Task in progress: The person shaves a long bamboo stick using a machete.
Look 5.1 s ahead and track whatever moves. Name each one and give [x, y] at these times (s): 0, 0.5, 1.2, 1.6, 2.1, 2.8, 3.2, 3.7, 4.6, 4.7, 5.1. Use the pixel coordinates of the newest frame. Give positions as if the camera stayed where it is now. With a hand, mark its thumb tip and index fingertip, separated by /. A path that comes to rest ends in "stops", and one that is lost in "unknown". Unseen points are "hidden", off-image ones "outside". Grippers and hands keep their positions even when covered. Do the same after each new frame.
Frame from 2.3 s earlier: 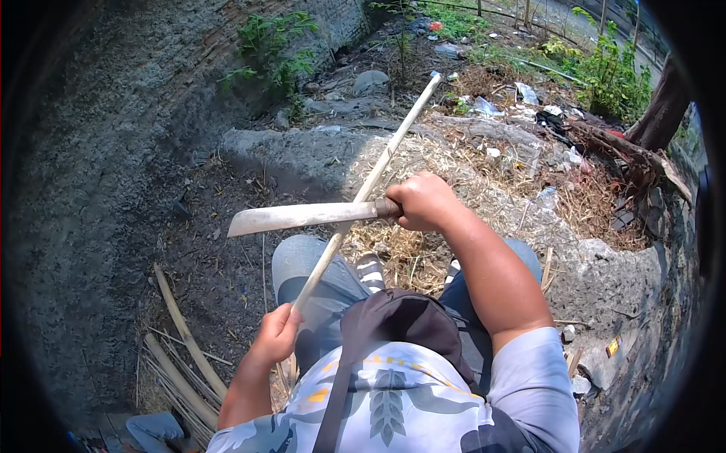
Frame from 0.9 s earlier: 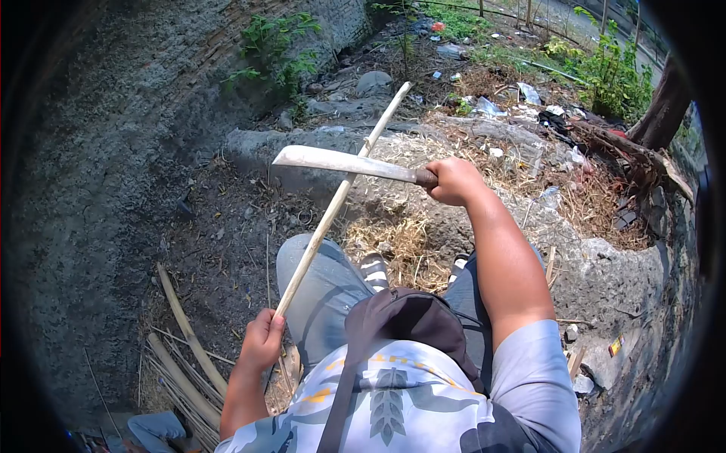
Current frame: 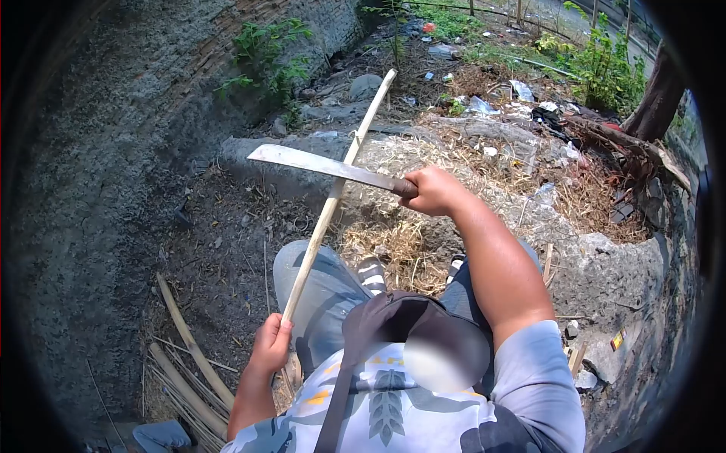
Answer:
machete with wooden handle: [335, 169] [351, 156] [379, 120] [320, 219] [333, 146] [340, 140] [319, 222] [307, 211] [312, 209] [303, 221] [312, 218]
long pale bamboo stick: [332, 199] [331, 210] [329, 206] [329, 203] [330, 197] [333, 198] [348, 196] [341, 180] [343, 181] [347, 186] [350, 186]
left hand: [288, 321]/[290, 326] [285, 326]/[287, 331] [281, 327]/[284, 335] [290, 323]/[294, 328] [291, 324]/[295, 330] [295, 321]/[298, 328] [294, 317]/[296, 321] [297, 293]/[298, 298] [312, 278]/[311, 281] [316, 273]/[315, 277] [322, 280]/[320, 284]
right hand: [405, 204]/[410, 195] [411, 191]/[421, 182] [417, 177]/[425, 173] [396, 217]/[397, 204] [396, 187]/[407, 178] [401, 187]/[413, 180] [400, 223]/[404, 210] [397, 211]/[394, 201] [401, 217]/[393, 208] [390, 227]/[382, 217] [394, 224]/[388, 214]

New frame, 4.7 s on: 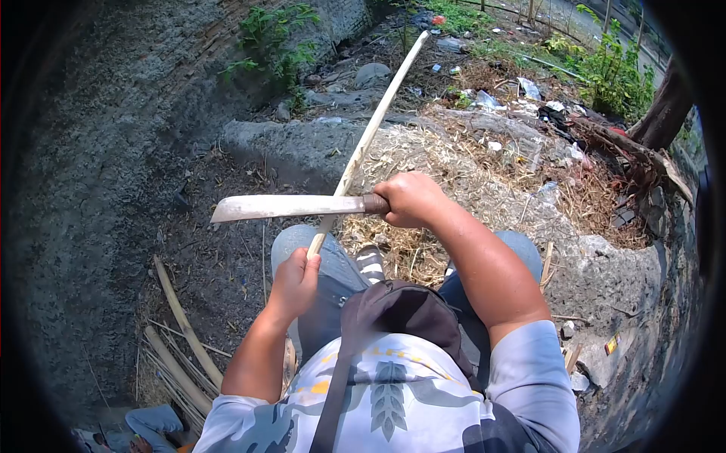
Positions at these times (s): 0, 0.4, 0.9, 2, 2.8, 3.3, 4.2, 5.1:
machete with wooden handle: [304, 205] [314, 202] [308, 210] [302, 222] [331, 175] [335, 168] [308, 216] [331, 158]
long pale bamboo stick: [351, 171] [354, 171] [346, 172] [349, 166] [334, 166] [345, 177] [345, 172] [308, 167]
left hand: [316, 258]/[314, 262] [321, 266]/[319, 270] [316, 267]/[317, 273] [316, 264]/[318, 268] [299, 268]/[304, 272] [301, 275]/[307, 280] [300, 280]/[305, 283] [278, 276]/[286, 279]
right hand: [393, 214]/[385, 204] [397, 212]/[391, 202] [393, 215]/[387, 205] [388, 219]/[383, 210] [414, 196]/[407, 185] [416, 191]/[412, 184] [392, 217]/[387, 209] [403, 184]/[419, 171]

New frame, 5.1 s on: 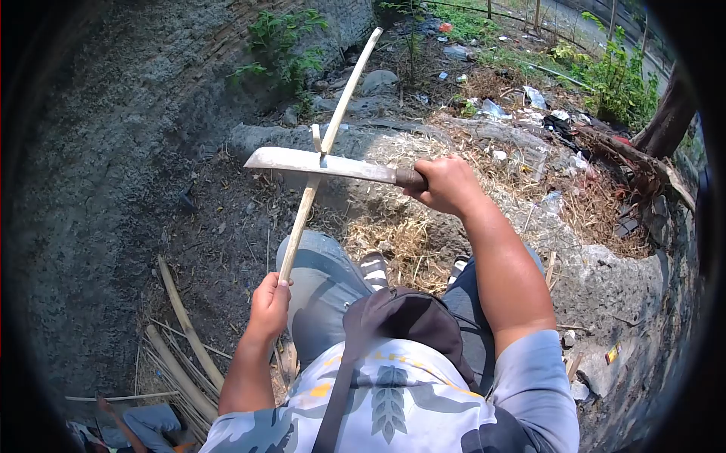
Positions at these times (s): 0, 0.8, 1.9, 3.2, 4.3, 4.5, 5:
machete with wooden handle: [338, 165] [372, 104] [329, 182] [316, 198] [326, 188] [310, 234] [318, 221]
long pale bamboo stick: [315, 173] [328, 171] [335, 184] [339, 186] [338, 199] [342, 193] [338, 202]
left hand: [283, 280]/[290, 284] [281, 292]/[287, 295] [294, 286]/[299, 291] [297, 295]/[302, 301] [297, 298]/[299, 307] [298, 295]/[300, 302] [295, 302]/[298, 311]
right hand: [409, 193]/[424, 180] [419, 169]/[427, 165] [412, 202]/[412, 193] [401, 211]/[399, 203] [404, 206]/[404, 200] [389, 217]/[389, 214] [394, 217]/[396, 211]

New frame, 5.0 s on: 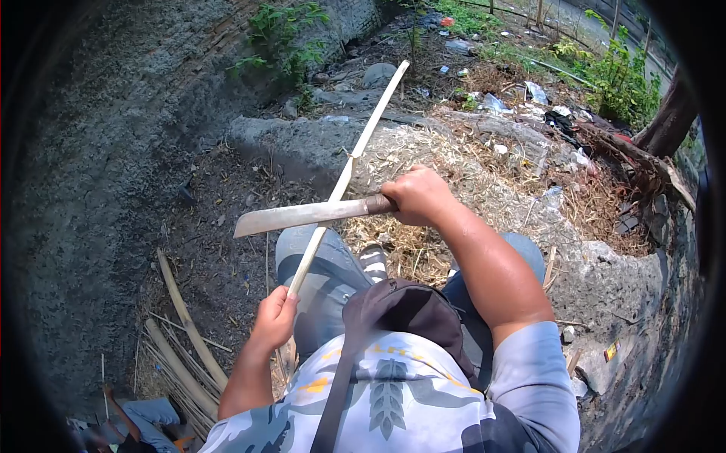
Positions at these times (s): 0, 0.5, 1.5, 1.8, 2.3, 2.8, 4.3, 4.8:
machete with wooden handle: [318, 212] [381, 107] [340, 151] [318, 196] [346, 166] [382, 113] [349, 157] [401, 74]
long pale bamboo stick: [338, 193] [321, 192] [337, 187] [342, 181] [342, 197] [345, 193] [342, 186] [337, 195]
left hand: [295, 294]/[298, 303] [275, 303]/[271, 313] [289, 297]/[288, 303] [296, 293]/[294, 297] [293, 306]/[294, 311] [287, 307]/[288, 310] [282, 304]/[280, 306] [268, 298]/[264, 299]
right hand: [395, 208]/[397, 202] [432, 166]/[437, 160] [422, 177]/[421, 172] [401, 199]/[400, 191] [423, 188]/[422, 181] [442, 164]/[442, 158] [437, 177]/[435, 169] [439, 146]/[449, 142]

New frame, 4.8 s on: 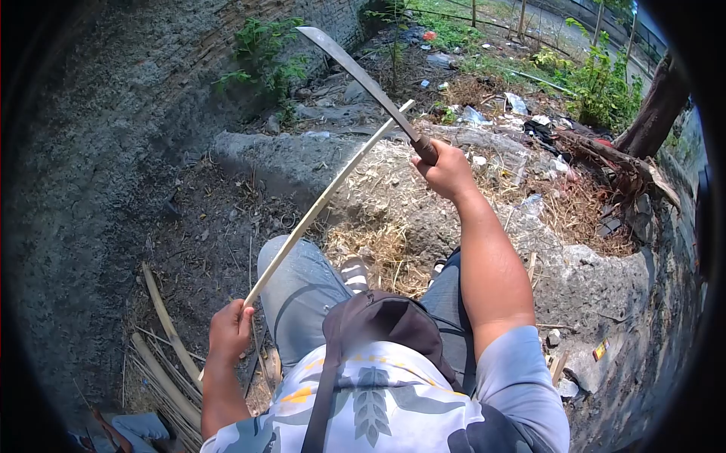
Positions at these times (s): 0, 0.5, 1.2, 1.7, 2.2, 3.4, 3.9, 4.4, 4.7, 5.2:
machete with wooden handle: [375, 91] [324, 156] [317, 166] [306, 176] [306, 154] [500, 67] [503, 82] [512, 83] [442, 77] [307, 201]
long pale bamboo stick: [315, 210] [302, 224] [262, 207] [251, 196] [259, 167] [418, 121] [430, 115] [429, 144] [363, 152] [354, 158]
left hand: [250, 309]/[246, 310] [237, 260]/[231, 258] [231, 211]/[229, 205] [226, 200]/[222, 193] [221, 166]/[215, 145] [393, 239]/[389, 229] [409, 249]/[394, 230] [358, 217]/[346, 226] [296, 245]/[291, 254] [293, 249]/[291, 258]
right hand: [412, 159]/[423, 155] [386, 188]/[399, 179] [379, 210]/[389, 198] [377, 216]/[379, 203] [378, 209]/[380, 203] [419, 149]/[425, 156] [426, 149]/[430, 149] [429, 146]/[437, 153] [421, 151]/[432, 156] [392, 211]/[388, 200]

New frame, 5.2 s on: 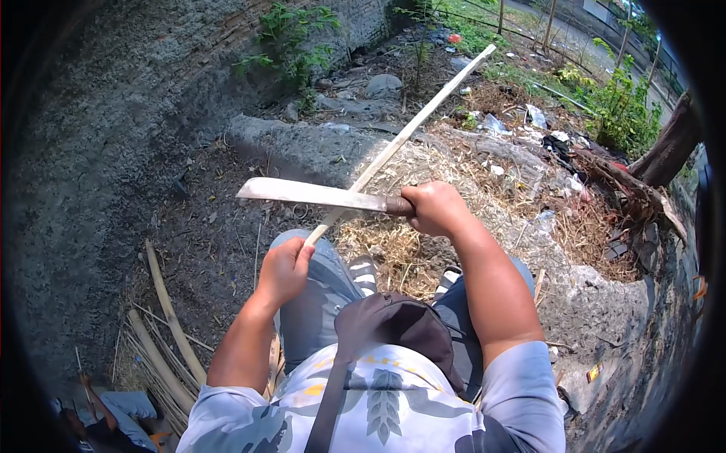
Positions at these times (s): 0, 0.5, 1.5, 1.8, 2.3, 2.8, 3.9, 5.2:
machete with wooden handle: [329, 196] [337, 171] [328, 202] [354, 168] [356, 167] [335, 193] [329, 209] [332, 181]
long pale bamboo stick: [382, 157] [382, 153] [374, 169] [363, 182] [371, 183] [365, 180] [359, 166] [356, 171]
left hand: [311, 245]/[307, 254] [324, 235]/[322, 242] [308, 258]/[308, 263] [298, 269]/[298, 274] [300, 273]/[297, 280] [300, 273]/[301, 284] [298, 265]/[298, 276] [296, 269]/[294, 277]
right hand: [415, 215]/[413, 204] [420, 203]/[419, 191] [411, 212]/[409, 204] [426, 203]/[424, 195] [431, 203]/[428, 195] [414, 216]/[413, 206] stops

